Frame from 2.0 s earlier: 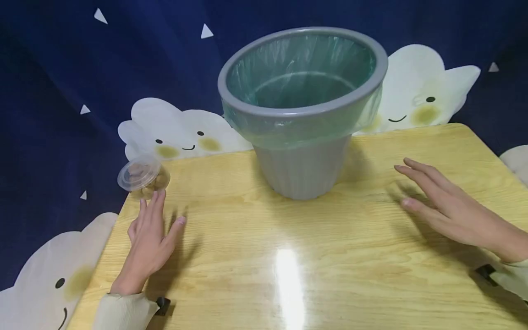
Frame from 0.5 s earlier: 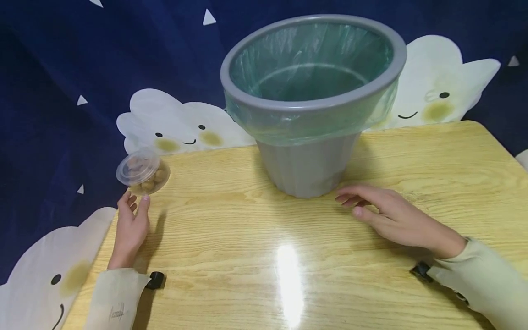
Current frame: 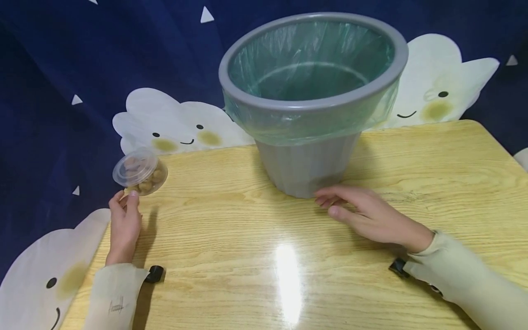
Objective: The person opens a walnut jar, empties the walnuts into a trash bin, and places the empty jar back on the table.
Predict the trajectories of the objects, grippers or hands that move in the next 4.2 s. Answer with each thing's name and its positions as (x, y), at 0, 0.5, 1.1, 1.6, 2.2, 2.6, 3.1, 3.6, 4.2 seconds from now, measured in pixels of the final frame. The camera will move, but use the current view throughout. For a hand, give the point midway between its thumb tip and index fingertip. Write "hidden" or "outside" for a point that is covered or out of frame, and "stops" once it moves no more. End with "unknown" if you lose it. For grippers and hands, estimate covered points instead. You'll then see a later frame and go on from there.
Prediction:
left hand: (129, 190) (125, 190) (119, 188) (117, 186) (120, 179) (121, 175) (123, 175) (126, 172) (133, 172)
right hand: (324, 204) (302, 202) (277, 206) (263, 197) (247, 196) (240, 194) (234, 191) (225, 189) (205, 190)

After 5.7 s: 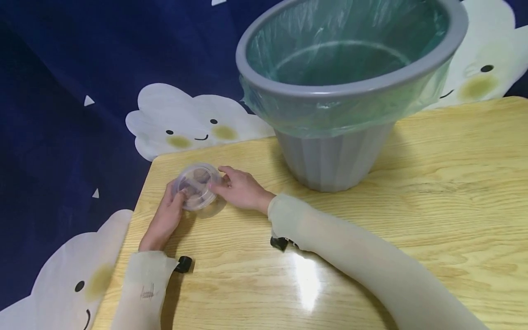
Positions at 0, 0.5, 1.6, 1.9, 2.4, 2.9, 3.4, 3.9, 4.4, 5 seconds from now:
clear plastic walnut jar with lid: (200, 190) (208, 193) (229, 199) (231, 200) (239, 201) (248, 203) (254, 207) (270, 212) (290, 215) (309, 217)
left hand: (188, 182) (197, 185) (219, 190) (223, 191) (231, 192) (239, 193) (244, 198) (258, 201) (276, 203) (295, 203)
right hand: (217, 175) (217, 180) (241, 186) (245, 187) (253, 189) (260, 191) (265, 192) (284, 198) (304, 200) (324, 202)

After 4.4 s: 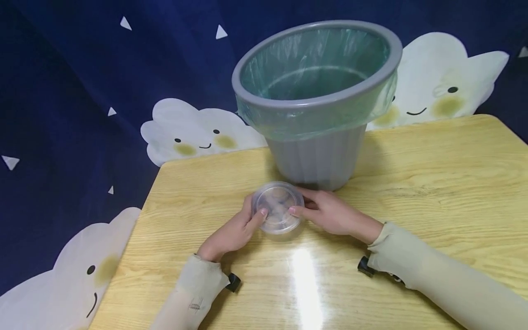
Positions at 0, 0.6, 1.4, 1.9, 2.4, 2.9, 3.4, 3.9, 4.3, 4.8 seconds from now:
clear plastic walnut jar with lid: (278, 211) (294, 212) (311, 214) (313, 213) (322, 214) (322, 215) (322, 215) (322, 215) (324, 216) (326, 219)
left hand: (267, 200) (282, 200) (301, 208) (304, 204) (312, 207) (313, 206) (308, 209) (316, 218) (320, 219) (322, 220)
right hand: (290, 197) (307, 199) (326, 201) (330, 200) (337, 203) (339, 203) (339, 204) (338, 200) (334, 203) (331, 213)

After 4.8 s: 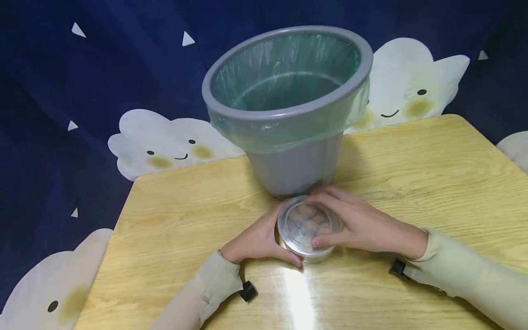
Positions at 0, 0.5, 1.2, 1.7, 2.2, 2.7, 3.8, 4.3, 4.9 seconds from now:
right hand: (312, 222) (311, 227) (309, 228) (305, 237) stops

